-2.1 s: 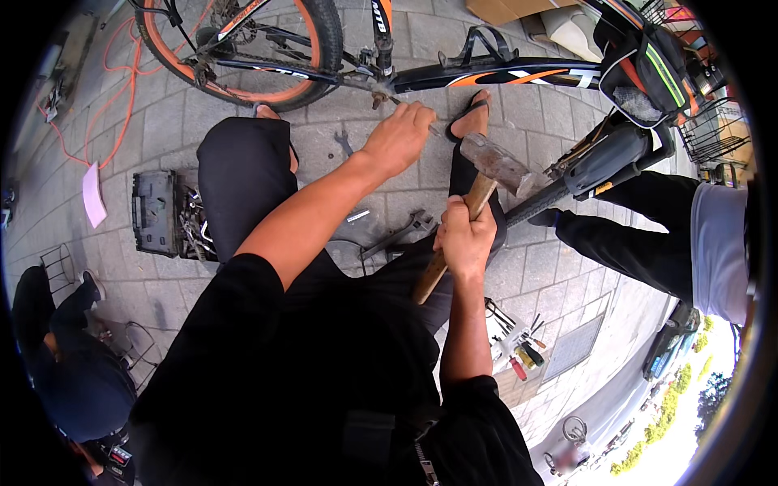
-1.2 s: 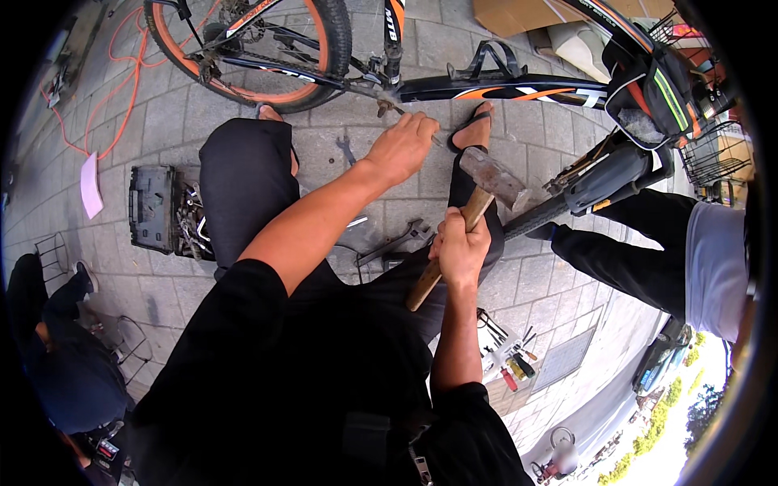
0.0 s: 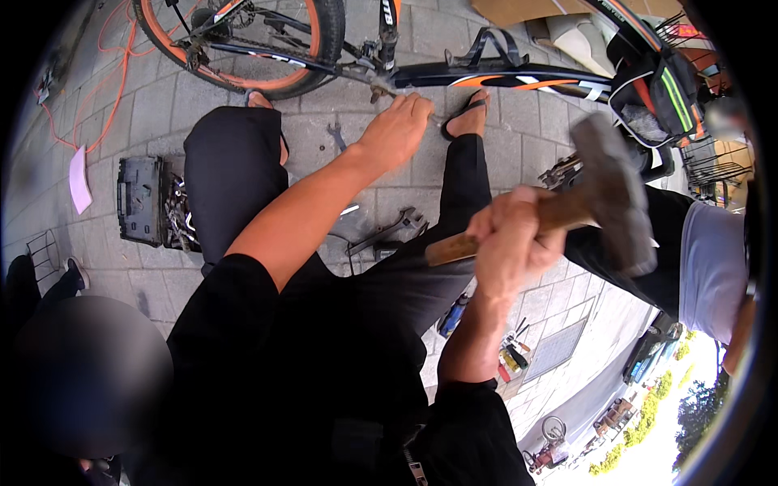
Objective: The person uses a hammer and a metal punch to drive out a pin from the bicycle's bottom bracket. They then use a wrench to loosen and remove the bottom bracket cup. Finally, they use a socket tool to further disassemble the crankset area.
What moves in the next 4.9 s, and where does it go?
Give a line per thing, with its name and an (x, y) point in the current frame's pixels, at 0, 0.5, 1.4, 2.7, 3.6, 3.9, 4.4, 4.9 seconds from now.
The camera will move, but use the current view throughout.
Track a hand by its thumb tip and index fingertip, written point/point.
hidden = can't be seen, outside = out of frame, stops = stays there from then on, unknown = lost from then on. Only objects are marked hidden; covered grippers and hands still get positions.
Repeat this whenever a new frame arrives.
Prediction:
wooden-handled sledge hammer: (569, 209) (474, 195) (470, 190) (484, 199) (477, 197) (454, 167) (475, 164) (467, 177)
right hand: (527, 193)/(514, 202) (451, 199)/(449, 211) (445, 194)/(445, 205) (461, 200)/(459, 214) (452, 199)/(450, 212) (434, 172)/(435, 186) (458, 174)/(454, 188) (443, 176)/(446, 194)

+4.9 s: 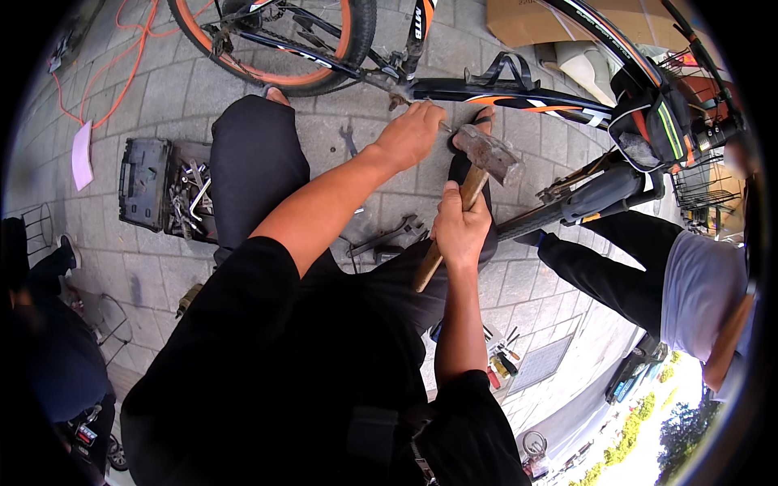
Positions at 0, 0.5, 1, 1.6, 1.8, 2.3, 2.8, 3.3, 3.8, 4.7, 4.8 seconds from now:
wooden-handled sledge hammer: (473, 186) (506, 182) (514, 205) (484, 204) (483, 203) (471, 193) (517, 198) (479, 198) (475, 201) (600, 238) (588, 248)
right hand: (451, 184)/(453, 201) (482, 178)/(480, 195) (490, 197)/(485, 217) (462, 200)/(460, 219) (462, 200)/(460, 219) (449, 191)/(447, 209) (487, 188)/(480, 203) (454, 201)/(454, 215) (450, 199)/(450, 212) (569, 203)/(551, 222) (546, 199)/(524, 222)

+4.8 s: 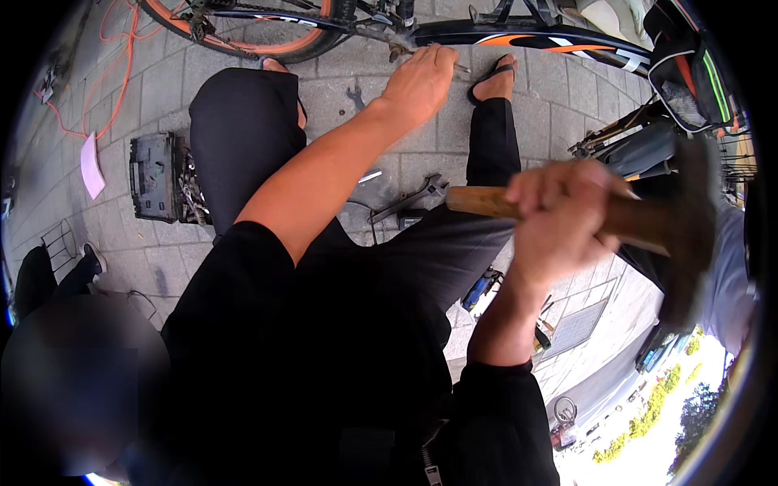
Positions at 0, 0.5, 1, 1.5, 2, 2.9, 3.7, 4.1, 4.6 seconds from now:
wooden-handled sledge hammer: (632, 221) (491, 158) (492, 156) (486, 157) (522, 181) (476, 167) (499, 173) (499, 183) (472, 166)
thin metal punch: (440, 60) (439, 84) (426, 81) (427, 82) (434, 83) (424, 94) (425, 87) (423, 89) (413, 86)
left hand: (436, 75)/(449, 61) (437, 98)/(454, 83) (426, 99)/(445, 83) (432, 101)/(443, 88) (433, 101)/(450, 86) (431, 118)/(439, 106) (431, 111)/(443, 100) (429, 111)/(435, 102) (416, 105)/(426, 96)
right hand: (578, 157)/(551, 186) (466, 159)/(465, 174) (468, 156)/(465, 168) (465, 157)/(461, 167) (503, 160)/(484, 183) (456, 158)/(449, 172) (473, 164)/(466, 174) (469, 169)/(462, 178) (457, 160)/(450, 169)

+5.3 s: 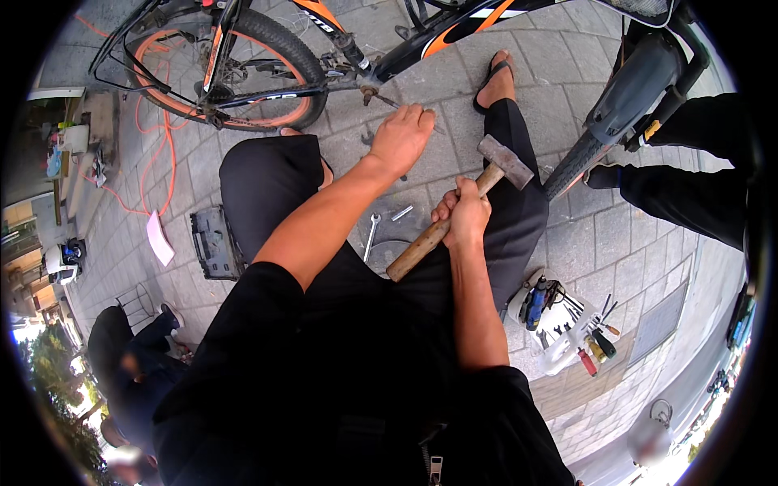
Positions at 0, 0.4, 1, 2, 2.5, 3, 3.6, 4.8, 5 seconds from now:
wooden-handled sledge hammer: (486, 182) (477, 179) (481, 168) (466, 90) (454, 91) (385, 61) (267, 68) (284, 62) (284, 61)
thin metal punch: (407, 113) (412, 110) (391, 134) (324, 98) (325, 97) (330, 83) stops
left hand: (422, 130)/(427, 118) (422, 124)/(428, 109) (405, 135)/(411, 120) (319, 91)/(319, 86) (320, 88)/(321, 84) (330, 78)/(333, 73) stops
right hand: (462, 177)/(459, 190) (451, 176)/(449, 189) (455, 169)/(455, 183) (440, 107)/(448, 125) (430, 108)/(438, 126) (366, 84)/(395, 102) (269, 86)/(307, 72) (286, 82)/(322, 70) (286, 80)/(322, 68)

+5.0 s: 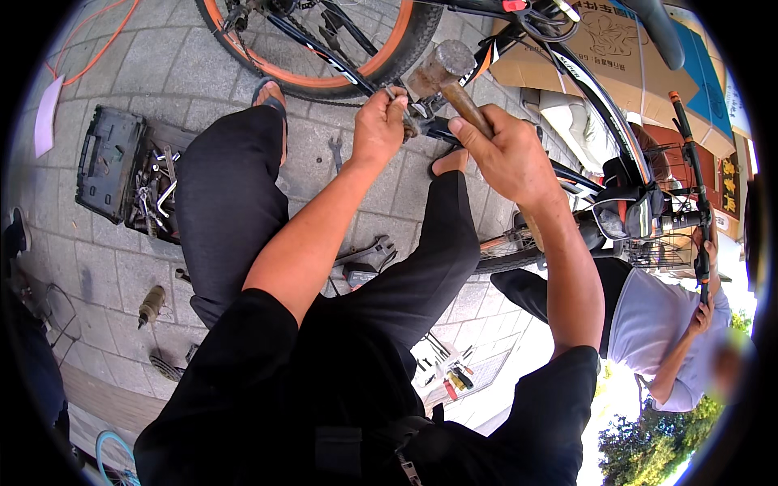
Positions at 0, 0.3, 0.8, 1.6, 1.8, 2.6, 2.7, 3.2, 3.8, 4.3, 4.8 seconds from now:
wooden-handled sledge hammer: (462, 104) (456, 57) (494, 63) (496, 96) (492, 95) (459, 76) (466, 42) (454, 39) (450, 45) (401, 32) (541, 131)
thin metal punch: (396, 101) (406, 99) (406, 105) (396, 104) (394, 103) (403, 105) (405, 106) (410, 105) (413, 110) (397, 106) (398, 106)
right hand: (458, 127)/(479, 145) (452, 91)/(476, 108) (482, 84)/(502, 112) (486, 116)/(505, 143) (484, 115)/(504, 143) (460, 96)/(486, 113) (438, 62)/(463, 66) (437, 56)/(472, 70) (436, 65)/(451, 64) (357, 12)/(419, 53) (387, 31)/(416, 43)

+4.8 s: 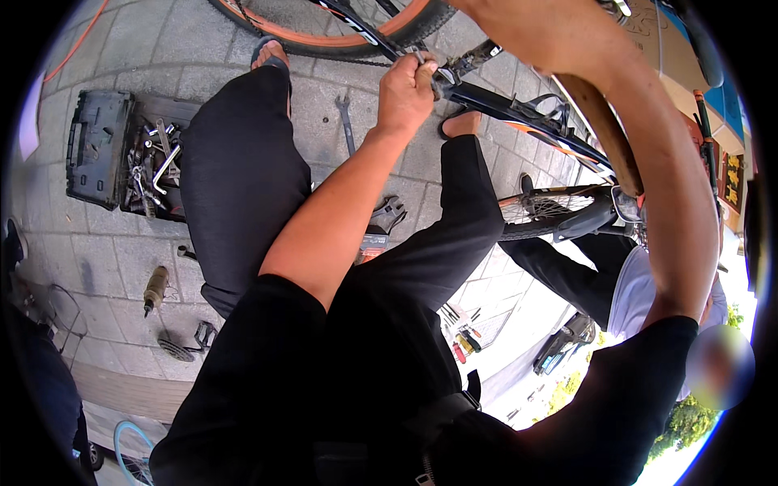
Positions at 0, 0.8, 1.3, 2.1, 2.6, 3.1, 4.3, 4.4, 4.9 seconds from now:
wooden-handled sledge hammer: (602, 128) (459, 60) (539, 66) (551, 97) (553, 105) (547, 109) (603, 252) (613, 261) (576, 262)
thin metal punch: (425, 68) (432, 84) (426, 65) (434, 72) (438, 76) (454, 76) (455, 78) (461, 78) (472, 82)
left hand: (431, 63)/(433, 61) (437, 86)/(436, 83) (434, 56)/(433, 53) (440, 66)/(440, 63) (447, 71)/(447, 69) (459, 82)/(459, 77) (459, 82)/(460, 76) (465, 86)/(465, 79) (477, 95)/(479, 86)
right hand: outside/(472, 7) (463, 82)/(476, 73) (528, 86)/(530, 104) (543, 124)/(549, 144) (543, 131)/(550, 153) (544, 130)/(552, 153) (582, 121)/(571, 130) (614, 144)/(587, 150) (584, 158)/(589, 150)

